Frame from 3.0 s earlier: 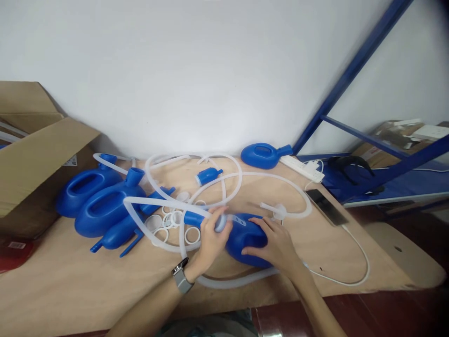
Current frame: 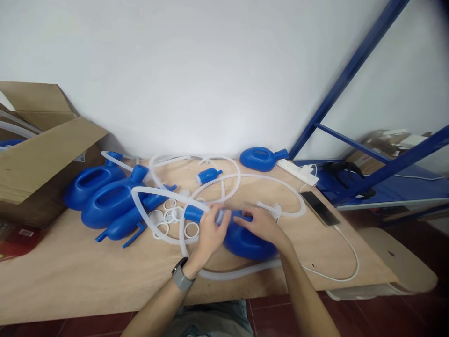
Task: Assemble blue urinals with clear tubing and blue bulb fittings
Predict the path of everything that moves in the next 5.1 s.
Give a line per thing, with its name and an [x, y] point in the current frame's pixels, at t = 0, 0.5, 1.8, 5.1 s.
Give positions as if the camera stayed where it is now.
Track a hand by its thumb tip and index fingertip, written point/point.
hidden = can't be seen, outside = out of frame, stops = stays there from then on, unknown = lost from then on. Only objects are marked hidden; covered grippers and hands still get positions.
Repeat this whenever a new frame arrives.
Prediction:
blue urinal jug: [249, 239] [247, 238] [249, 221] [250, 211]
clear corrugated tube with cap: [135, 193] [135, 193] [140, 192] [110, 38]
left hand: [227, 211]/[228, 209] [231, 214]/[230, 209] [166, 240]/[171, 230] unknown
right hand: [234, 215]/[242, 222] [234, 212]/[240, 219] [242, 209]/[241, 201] [145, 270]/[144, 213]

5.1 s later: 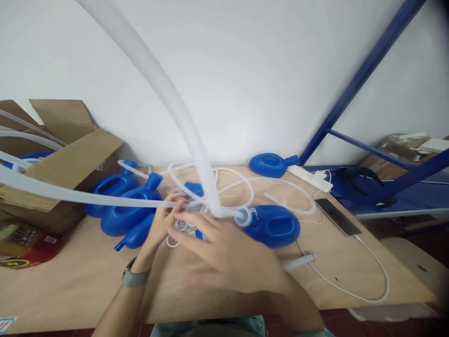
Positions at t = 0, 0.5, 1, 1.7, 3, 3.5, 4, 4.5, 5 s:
clear corrugated tube with cap: [140, 61] [117, 133] [128, 166] [148, 175] [135, 185] [143, 182] stops
blue bulb fitting with clear lid: [195, 188] [195, 188] [195, 188] [195, 188] [191, 177] [269, 201] [260, 204] [243, 210] [241, 221]
right hand: [177, 282]/[171, 223] [235, 216]/[234, 200] [211, 262]/[204, 235] [216, 207]/[212, 208] [191, 187]/[192, 172] [271, 203]/[271, 188] [264, 206]/[260, 189] [246, 220]/[258, 195] [243, 238]/[258, 217]

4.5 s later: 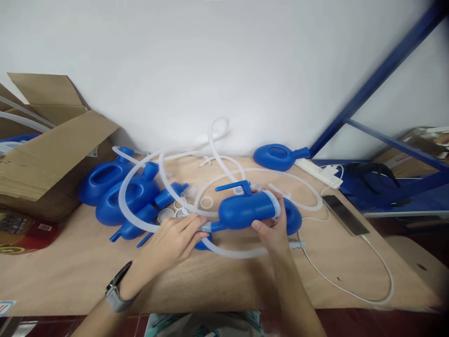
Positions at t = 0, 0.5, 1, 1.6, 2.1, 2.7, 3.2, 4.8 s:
blue bulb fitting with clear lid: [247, 210] [246, 226] [252, 231] [252, 218] [259, 232] [259, 216] [261, 216] [270, 218]
left hand: [205, 231]/[206, 222] [205, 233]/[198, 238] [214, 234]/[208, 240] [207, 225]/[211, 227] [211, 233]/[206, 249] [220, 221]/[224, 216] [221, 220]/[221, 215] [218, 222]/[223, 220]
right hand: [249, 221]/[263, 192] [245, 240]/[265, 220] [249, 255]/[271, 231] [251, 234]/[270, 214] [262, 248]/[281, 239] [258, 230]/[276, 214] [263, 221]/[277, 209] [277, 224]/[286, 215]

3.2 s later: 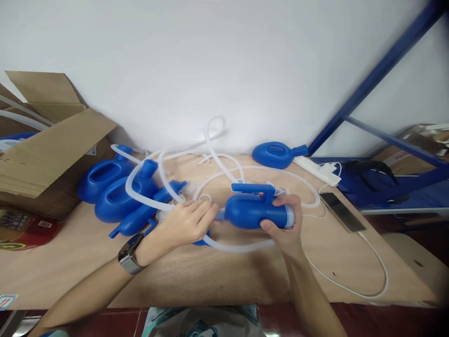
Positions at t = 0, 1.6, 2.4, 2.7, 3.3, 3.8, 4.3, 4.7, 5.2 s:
blue bulb fitting with clear lid: [256, 212] [266, 214] [263, 218] [264, 219] [260, 232] [268, 223] [267, 220] [274, 218] [268, 216]
left hand: [217, 217]/[217, 211] [214, 219]/[220, 217] [216, 220]/[219, 213] [217, 220]/[220, 225] [234, 228]/[232, 244] [232, 224]/[234, 240] [229, 223]/[233, 228] [220, 223]/[227, 215] [215, 220]/[227, 218]
right hand: [258, 217]/[273, 206] [272, 220]/[282, 211] [269, 223]/[279, 214] [268, 223]/[279, 214] [259, 248]/[279, 245] [264, 236]/[285, 228] [264, 233]/[283, 222] [273, 232]/[290, 219] [272, 215]/[279, 205]

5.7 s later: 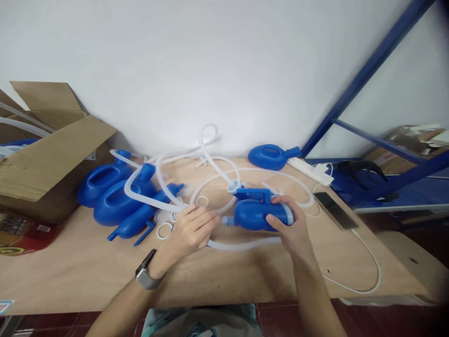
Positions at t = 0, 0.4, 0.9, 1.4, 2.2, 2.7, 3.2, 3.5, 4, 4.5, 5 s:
blue urinal jug: [261, 198] [261, 198] [265, 212] [265, 220] [292, 182] [306, 179] [275, 175] [269, 180] [274, 189] stops
clear corrugated tube with cap: [133, 177] [133, 176] [159, 169] [163, 165] [154, 140] [170, 136] [291, 260] [234, 241] [272, 229] stops
blue bulb fitting with clear lid: [261, 215] [263, 214] [261, 166] [274, 182] [360, 181] [378, 172] [296, 161] [277, 161] [289, 168] stops
open blue bulb fitting: [186, 232] [186, 232] [186, 232] [186, 232] [186, 232] [186, 232] [186, 232] [186, 232] [168, 233] [223, 208] [229, 205]
left hand: [211, 220]/[223, 219] [221, 215]/[226, 212] [238, 194]/[236, 204] [261, 194]/[260, 209] [181, 194]/[172, 170] [157, 218]/[168, 209] [173, 227]/[179, 214] [179, 236]/[181, 223] [163, 219]/[168, 213] [180, 224]/[182, 209] [175, 236]/[182, 234]
right hand: [264, 213]/[271, 204] [269, 218]/[274, 202] [271, 210]/[275, 196] [266, 215]/[269, 203] [324, 191]/[323, 193] [338, 187]/[344, 186] [288, 170]/[291, 173] [271, 173]/[277, 174] [276, 184]/[280, 185] [222, 220]/[231, 197] [228, 216]/[236, 198]

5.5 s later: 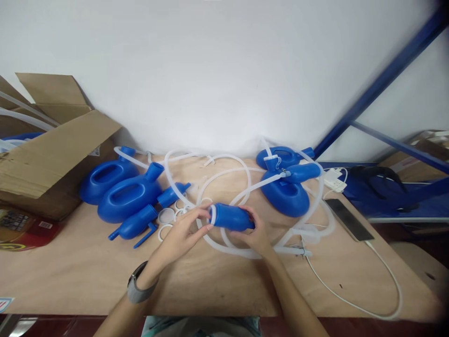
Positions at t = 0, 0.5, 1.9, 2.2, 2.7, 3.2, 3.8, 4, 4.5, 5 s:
open blue bulb fitting: [231, 217] [230, 222] [221, 187] [226, 187] [225, 189] [226, 190] [226, 192] [226, 192] [225, 189] [223, 189]
white plastic ring: [213, 214] [216, 220] [205, 185] [215, 188] [215, 189] [215, 190] [216, 190] [215, 190] [216, 186] [215, 178]
translucent round lid: [166, 217] [166, 217] [166, 217] [166, 217] [166, 217] [166, 217] [171, 212] [173, 210] [176, 207] [175, 202]
left hand: [211, 223]/[211, 218] [214, 229]/[217, 208] [173, 233]/[172, 222] [165, 240]/[170, 228] [169, 237]/[174, 230] [172, 237]/[176, 229] [180, 218]/[182, 208] [173, 219]/[177, 207] [168, 218]/[182, 206] [172, 209]/[169, 199]
right hand: [229, 232]/[237, 207] [227, 237]/[234, 212] [223, 193]/[227, 177] [226, 191]/[233, 180] [228, 193]/[231, 183] [228, 200]/[225, 183] [227, 200]/[224, 184] [228, 199]/[224, 184] [226, 197]/[224, 181] [226, 196]/[221, 178]

